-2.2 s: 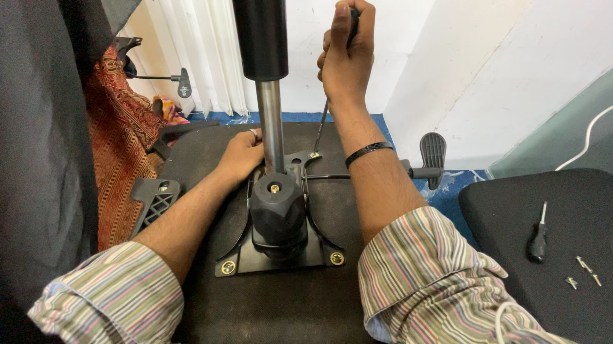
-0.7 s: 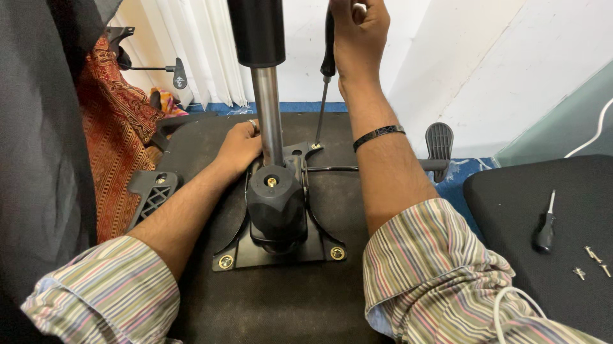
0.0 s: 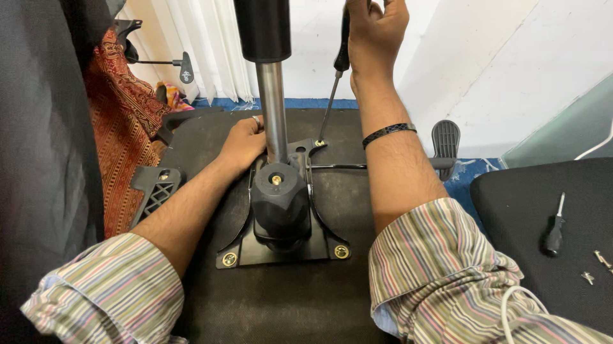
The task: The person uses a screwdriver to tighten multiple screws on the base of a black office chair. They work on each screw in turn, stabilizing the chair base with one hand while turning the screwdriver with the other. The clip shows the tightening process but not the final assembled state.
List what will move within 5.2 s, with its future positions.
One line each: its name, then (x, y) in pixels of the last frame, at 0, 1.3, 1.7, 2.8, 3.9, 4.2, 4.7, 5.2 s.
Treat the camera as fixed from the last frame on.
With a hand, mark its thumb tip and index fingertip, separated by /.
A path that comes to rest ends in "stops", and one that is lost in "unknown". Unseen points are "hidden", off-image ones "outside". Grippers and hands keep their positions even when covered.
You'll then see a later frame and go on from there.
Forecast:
long black-handled screwdriver: (342, 62) (339, 61) (343, 62) (343, 58) (344, 58) (343, 59) (330, 59) (334, 57)
right hand: outside outside/(349, 11) outside/(352, 2) outside outside outside outside outside

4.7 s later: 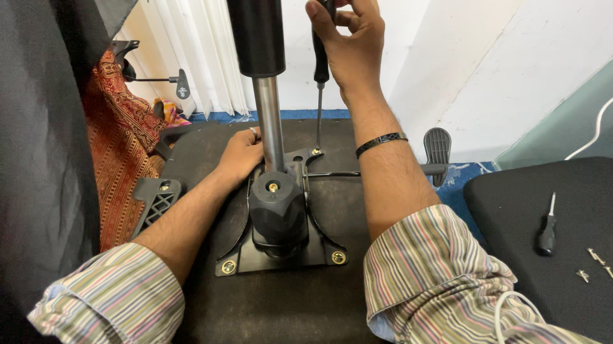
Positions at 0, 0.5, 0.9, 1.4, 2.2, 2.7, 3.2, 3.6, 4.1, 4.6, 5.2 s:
right hand: (311, 9)/(322, 8) outside outside (321, 5)/(329, 5) outside/(336, 6) outside outside outside (325, 6)/outside outside outside

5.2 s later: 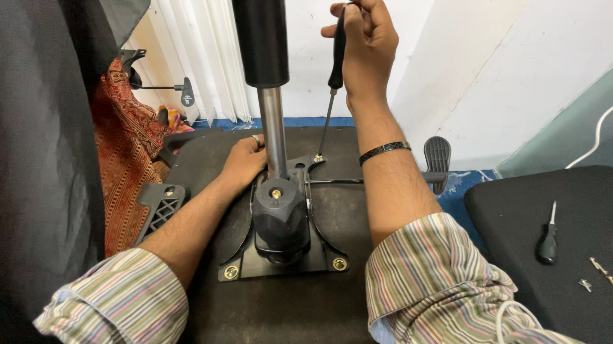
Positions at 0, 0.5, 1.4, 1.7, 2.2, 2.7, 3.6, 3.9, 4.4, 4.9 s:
left hand: (273, 148)/(278, 148) (273, 147)/(278, 147) (274, 145)/(279, 147) (273, 146)/(277, 148) (272, 147)/(276, 148) (270, 147)/(275, 150) (273, 146)/(277, 148) (273, 146)/(277, 147) (273, 145)/(278, 146) (306, 157)/(309, 151)
right hand: (352, 5)/(343, 1) (336, 15)/(350, 5) (362, 4)/(352, 16) (366, 4)/(350, 10) (342, 10)/(344, 12) (350, 0)/(345, 23) (364, 1)/(349, 14) (359, 3)/(348, 20) (356, 4)/(350, 23) (330, 11)/(334, 9)

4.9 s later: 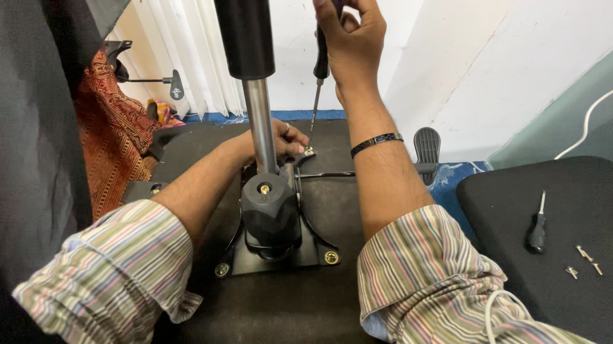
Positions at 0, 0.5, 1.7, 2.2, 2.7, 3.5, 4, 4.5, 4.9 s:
long black-handled screwdriver: (321, 68) (320, 67) (309, 71) (315, 69) (314, 69) (312, 74) (310, 72) (306, 73) (305, 72)
left hand: (299, 151)/(302, 145) (301, 149)/(312, 143) (317, 129)/(311, 130) (316, 129)/(312, 129) (316, 133)/(317, 127) (316, 132)/(311, 133) (316, 138)/(307, 139) (310, 141)/(311, 137) (309, 135)/(307, 138)
right hand: outside outside/(322, 6) (309, 8)/outside (310, 4)/outside outside (304, 6)/outside (305, 8)/outside (313, 8)/outside (300, 7)/outside

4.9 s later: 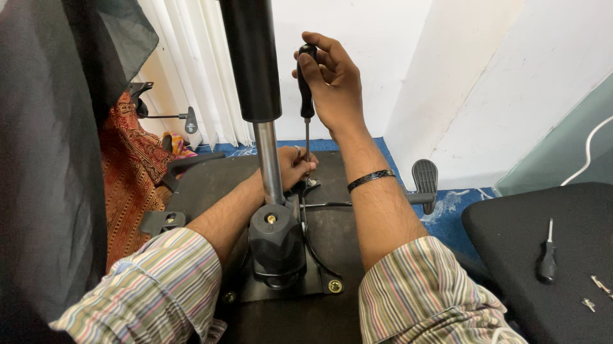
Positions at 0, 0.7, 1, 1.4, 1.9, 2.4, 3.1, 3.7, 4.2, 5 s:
long black-handled screwdriver: (307, 109) (226, 122) (219, 129) (220, 131) (221, 129) (289, 106) hidden hidden hidden (253, 113)
brass screw with washer: (312, 182) (313, 182) hidden hidden hidden (304, 155) hidden hidden hidden hidden
left hand: (312, 164)/(311, 167) (278, 152)/(276, 153) (277, 152)/(277, 153) (275, 154)/(279, 155) (273, 152)/(277, 153) (302, 161)/(304, 162) (291, 146)/(289, 144) (291, 145)/(292, 150) (286, 149)/(287, 150) (286, 146)/(287, 142)
right hand: (302, 57)/(304, 37) (300, 173)/(318, 174) (308, 180)/(317, 180) (316, 182)/(318, 181) (314, 177)/(318, 177) (291, 136)/(307, 151) (283, 129)/(305, 147) (282, 129)/(307, 146) (278, 126)/(298, 148) (300, 148)/(305, 147)

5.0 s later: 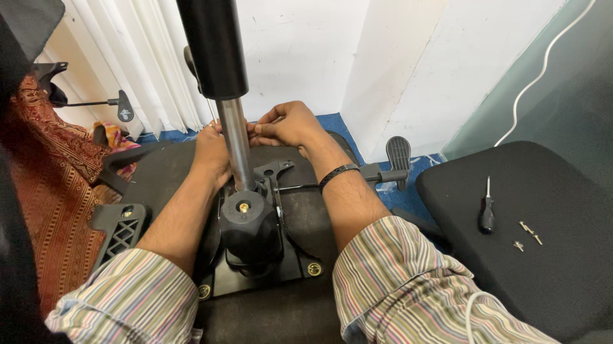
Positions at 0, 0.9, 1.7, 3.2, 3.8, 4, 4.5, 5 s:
long black-handled screwdriver: (201, 90) (356, 89) (347, 76) (218, 91) (213, 93) (214, 93) (215, 96) (207, 96)
left hand: (243, 126)/(244, 122) (347, 143)/(325, 146) (343, 129)/(330, 144) (221, 141)/(229, 136) (214, 140)/(226, 141) (216, 143)/(229, 143) (220, 145)/(230, 150) (221, 147)/(231, 152)
right hand: (258, 128)/(263, 126) (532, 128)/(533, 126) (524, 229)/(525, 225) (197, 64)/(222, 68) (185, 63)/(217, 36) (185, 65)/(218, 40) (190, 60)/(204, 66) (187, 16)/(185, 43)

